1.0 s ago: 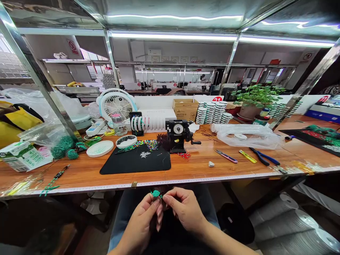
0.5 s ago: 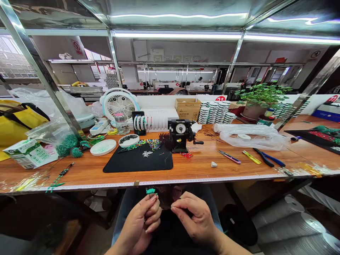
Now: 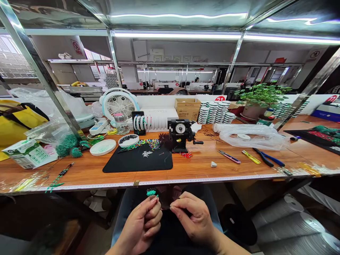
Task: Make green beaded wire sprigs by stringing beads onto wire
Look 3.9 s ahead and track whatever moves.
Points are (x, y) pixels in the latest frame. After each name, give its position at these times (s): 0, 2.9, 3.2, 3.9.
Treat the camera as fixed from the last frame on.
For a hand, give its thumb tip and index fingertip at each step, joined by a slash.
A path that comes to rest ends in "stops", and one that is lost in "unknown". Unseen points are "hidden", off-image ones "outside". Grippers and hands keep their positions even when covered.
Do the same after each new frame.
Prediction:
green beaded wire sprig bunch: (151, 193) hidden (149, 204) hidden
right hand: (176, 209)/(171, 209) (187, 219)/(188, 211) (158, 214)/(160, 212) (161, 222)/(164, 228)

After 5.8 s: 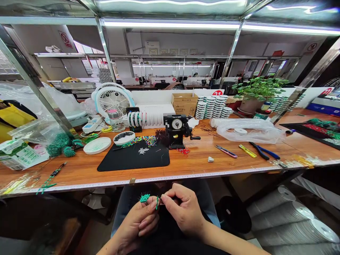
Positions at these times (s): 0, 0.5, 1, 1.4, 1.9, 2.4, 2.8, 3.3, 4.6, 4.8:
left hand: (157, 201)/(157, 210) (157, 202)/(156, 210) (157, 201)/(157, 209) (156, 202)/(157, 210) (157, 203)/(156, 211) (159, 203)/(160, 216) (159, 203)/(162, 216) (158, 200)/(157, 216) (162, 201)/(160, 214) (159, 197)/(159, 198)

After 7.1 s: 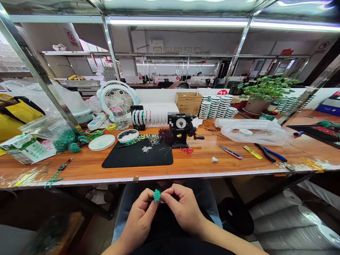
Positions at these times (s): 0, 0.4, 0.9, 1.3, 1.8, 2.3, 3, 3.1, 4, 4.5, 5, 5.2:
green beaded wire sprig bunch: (157, 196) (136, 185) (156, 193) (150, 191) (149, 189) (148, 188) (152, 194) (150, 192) (155, 193) (147, 191) stops
short green wire tie: hidden hidden hidden hidden hidden hidden (171, 199) (168, 210) hidden hidden hidden hidden
left hand: (159, 197)/(159, 204) (147, 188)/(145, 195) (162, 197)/(162, 205) (157, 194)/(155, 204) (155, 194)/(150, 204) (155, 194)/(149, 203) (160, 196)/(155, 204) (153, 191)/(148, 200) (161, 195)/(160, 202) (155, 194)/(151, 204) (154, 194)/(150, 202) (154, 193)/(150, 201)
right hand: (163, 196)/(161, 200) (161, 214)/(164, 220) (162, 194)/(161, 199) (166, 200)/(171, 204) (171, 194)/(175, 198) (171, 192)/(175, 196) (159, 205)/(158, 209) (161, 215)/(162, 219) (163, 194)/(160, 199) (168, 208)/(171, 214) stops

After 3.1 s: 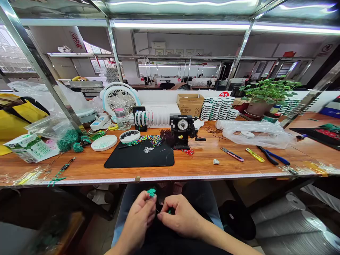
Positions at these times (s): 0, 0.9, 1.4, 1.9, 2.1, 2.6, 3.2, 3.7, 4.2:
green beaded wire sprig bunch: (151, 193) (157, 194) (149, 191) (149, 191) (149, 190) (149, 190) (149, 190) (152, 195) (140, 190)
short green wire tie: (169, 211) hidden hidden hidden hidden hidden hidden (164, 197) hidden
left hand: (154, 191)/(150, 201) (163, 196)/(162, 203) (157, 194)/(153, 204) (156, 195)/(152, 203) (156, 194)/(152, 202) (156, 194)/(153, 201) (156, 194)/(152, 202) (161, 195)/(159, 202) (150, 188)/(151, 191)
right hand: (162, 216)/(163, 220) (164, 194)/(162, 200) (170, 209)/(173, 215) (171, 209)/(174, 212) (173, 209)/(175, 213) (172, 208)/(175, 211) (172, 209)/(176, 211) (162, 206)/(162, 197) (166, 206)/(169, 213)

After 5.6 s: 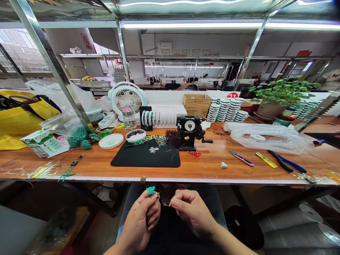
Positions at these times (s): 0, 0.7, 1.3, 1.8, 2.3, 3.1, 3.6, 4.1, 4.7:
green beaded wire sprig bunch: (151, 191) (153, 193) (156, 201) (152, 196) (122, 197) (138, 187) (157, 193) (140, 157) (123, 122)
short green wire tie: hidden hidden hidden (165, 218) hidden hidden (204, 167) stops
left hand: (158, 194)/(154, 204) (159, 195)/(155, 204) (166, 198)/(168, 204) (163, 193)/(164, 202) (137, 188)/(139, 189) (143, 182)/(144, 179) (167, 192)/(169, 193) (135, 131)/(133, 132) (134, 122)/(134, 130)
right hand: (171, 201)/(172, 210) (167, 214)/(167, 221) (169, 207)/(168, 214) (165, 220)/(172, 228) (199, 213)/(202, 224) (203, 189)/(203, 193) (163, 198)/(162, 196) (174, 173)/(174, 179) (175, 171)/(176, 175)

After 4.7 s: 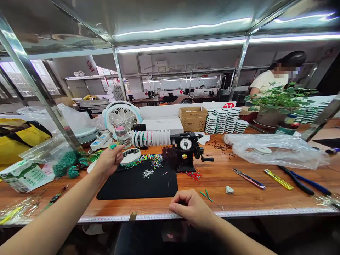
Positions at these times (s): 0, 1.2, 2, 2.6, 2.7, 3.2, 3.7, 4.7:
green beaded wire sprig bunch: (113, 147) (144, 206) (144, 206) (144, 206) (143, 206) (143, 207) (144, 208) (151, 200)
left hand: (125, 145)/(125, 154) (159, 201)/(162, 203) (159, 198)/(166, 200) (158, 199)/(168, 199) (158, 198)/(167, 200) (159, 200)/(167, 201) (158, 200)/(166, 200) (165, 198)/(170, 201)
right hand: (171, 207)/(173, 213) (170, 220)/(171, 230) (171, 220)/(172, 230) (170, 221)/(172, 231) (171, 221)/(172, 230) (171, 221)/(172, 230) (167, 219)/(168, 230) (171, 210)/(171, 216)

